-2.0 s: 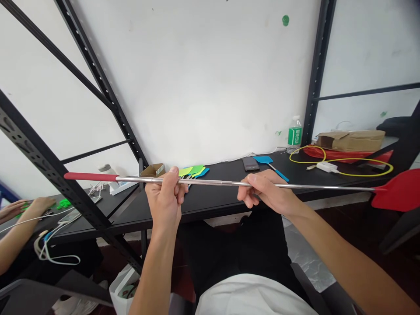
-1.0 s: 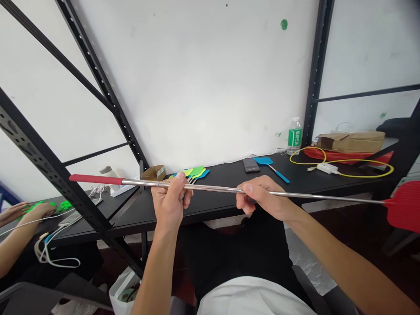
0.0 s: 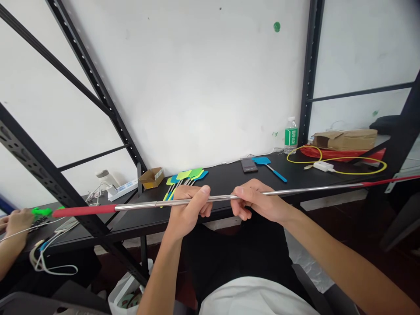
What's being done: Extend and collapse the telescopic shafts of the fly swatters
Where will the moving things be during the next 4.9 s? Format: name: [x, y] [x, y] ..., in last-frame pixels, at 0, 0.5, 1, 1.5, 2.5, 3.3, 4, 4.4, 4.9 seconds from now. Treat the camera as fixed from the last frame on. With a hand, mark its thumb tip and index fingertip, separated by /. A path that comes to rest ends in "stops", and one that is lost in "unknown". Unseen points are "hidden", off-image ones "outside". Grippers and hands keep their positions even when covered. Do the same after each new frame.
red telescopic fly swatter: [232, 197] [246, 200] [237, 199] [218, 204] [245, 209] [225, 202] [212, 206] [232, 198] [212, 202]
left hand: [209, 186]/[200, 218] [200, 176]/[192, 213] [201, 182]/[194, 216] [220, 207]/[216, 215] [226, 192]/[214, 225] [233, 202]/[230, 224] [229, 206]/[224, 214] [212, 184]/[206, 220] [222, 202]/[220, 213]
right hand: [234, 188]/[235, 217] [236, 200]/[227, 213] [240, 201]/[231, 214] [237, 186]/[240, 222] [237, 211]/[230, 225] [235, 192]/[233, 223] [237, 183]/[243, 222] [237, 192]/[229, 215] [236, 186]/[237, 226]

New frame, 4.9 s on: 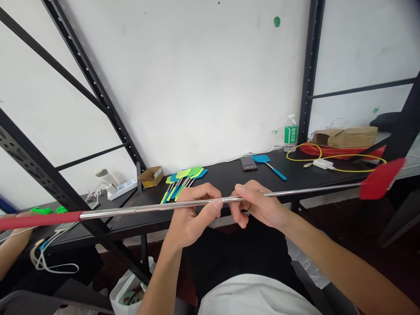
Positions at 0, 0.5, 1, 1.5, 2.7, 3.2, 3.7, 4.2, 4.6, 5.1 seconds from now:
red telescopic fly swatter: [210, 201] [241, 202] [208, 193] [229, 192] [237, 194] [212, 188] [234, 190] [218, 188] [229, 187] [238, 196]
left hand: [221, 201]/[219, 212] [203, 180]/[195, 213] [216, 193]/[217, 204] [203, 180]/[202, 208] [195, 179]/[196, 207] [204, 188]/[208, 196] [192, 176]/[189, 205] [204, 187]/[207, 200] [194, 178]/[193, 204] [180, 173]/[172, 204]
right hand: [234, 186]/[236, 225] [237, 205]/[224, 214] [239, 179]/[235, 216] [235, 188]/[225, 208] [238, 193]/[235, 211] [245, 168]/[242, 203] [238, 184]/[229, 204] [247, 172]/[241, 201] [242, 179]/[233, 204] [237, 201]/[224, 206]

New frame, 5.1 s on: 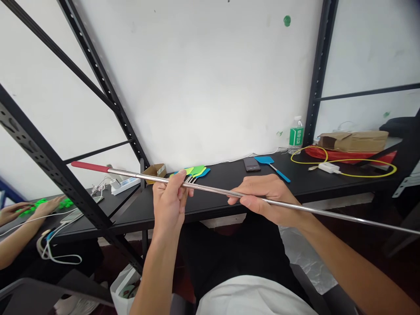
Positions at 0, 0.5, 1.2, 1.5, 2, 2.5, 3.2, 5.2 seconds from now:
red telescopic fly swatter: [241, 195] [212, 181] [231, 188] [234, 190] [223, 166] [200, 164] [208, 176] [264, 181]
left hand: [184, 170]/[175, 201] [196, 182]/[203, 186] [182, 174]/[183, 194] [181, 171]/[182, 197] [149, 166]/[155, 176] [104, 170]/[113, 178] [79, 193]/[72, 201] [163, 204]/[155, 201]
right hand: [240, 200]/[228, 205] [256, 163]/[244, 198] [246, 180]/[232, 199] [249, 188]/[233, 202] [278, 145]/[265, 160] [294, 132]/[286, 147] [295, 142]/[292, 145] outside

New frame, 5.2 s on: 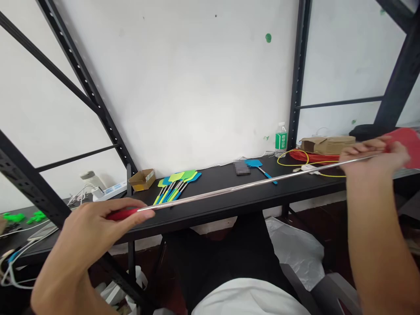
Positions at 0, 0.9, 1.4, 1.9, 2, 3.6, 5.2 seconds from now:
red telescopic fly swatter: [253, 184] [264, 179] [264, 178] [261, 178] [261, 178] [257, 175] [248, 175]
left hand: [152, 212]/[144, 209] [178, 207]/[172, 210] [180, 203]/[175, 204] [177, 201]/[171, 203] [177, 201]/[171, 203] [176, 201]/[169, 202] [176, 198]/[170, 200]
right hand: [389, 142]/[384, 139] [399, 137]/[386, 138] [398, 137]/[390, 140] [398, 136]/[391, 139] [399, 135]/[391, 139] [391, 132]/[379, 136] [365, 133]/[355, 140]

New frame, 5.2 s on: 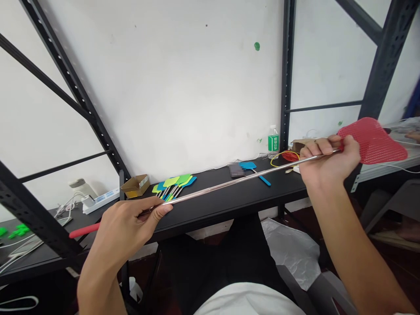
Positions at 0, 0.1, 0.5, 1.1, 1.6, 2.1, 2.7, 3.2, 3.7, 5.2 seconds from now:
red telescopic fly swatter: [240, 179] [239, 179] [237, 180] [237, 180] [236, 180] [237, 180] [238, 180] [239, 183] [214, 185] [227, 172]
left hand: [168, 204]/[163, 207] [168, 204]/[163, 207] [169, 204]/[164, 208] [173, 202]/[166, 209] [176, 202]/[170, 209] [179, 202]/[171, 210] [180, 202]/[173, 210] [193, 203]/[186, 212] [179, 203]/[173, 205] [161, 203]/[160, 202]
right hand: [346, 136]/[337, 143] [345, 136]/[337, 143] [340, 136]/[331, 145] [334, 136]/[324, 147] [326, 135]/[318, 149] [328, 136]/[320, 150] [330, 137]/[321, 149] [314, 138]/[304, 154] [288, 138]/[283, 150] [295, 137]/[350, 110]

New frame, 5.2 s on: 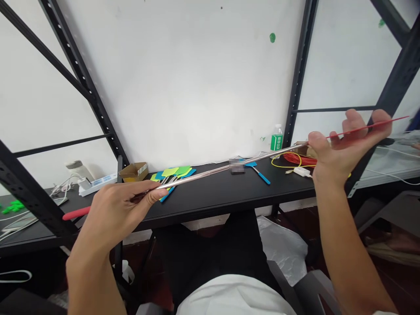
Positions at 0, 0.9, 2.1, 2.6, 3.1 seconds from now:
red telescopic fly swatter: [233, 165] [228, 168] [223, 171] stops
left hand: [163, 190]/[161, 189] [156, 191]/[150, 190] [164, 191]/[157, 190] [166, 191]/[158, 189] [167, 189]/[162, 186]
right hand: [306, 136]/[370, 112] [306, 142]/[364, 123] [287, 147]/[338, 125] [281, 146]/[328, 126] [283, 145]/[329, 126]

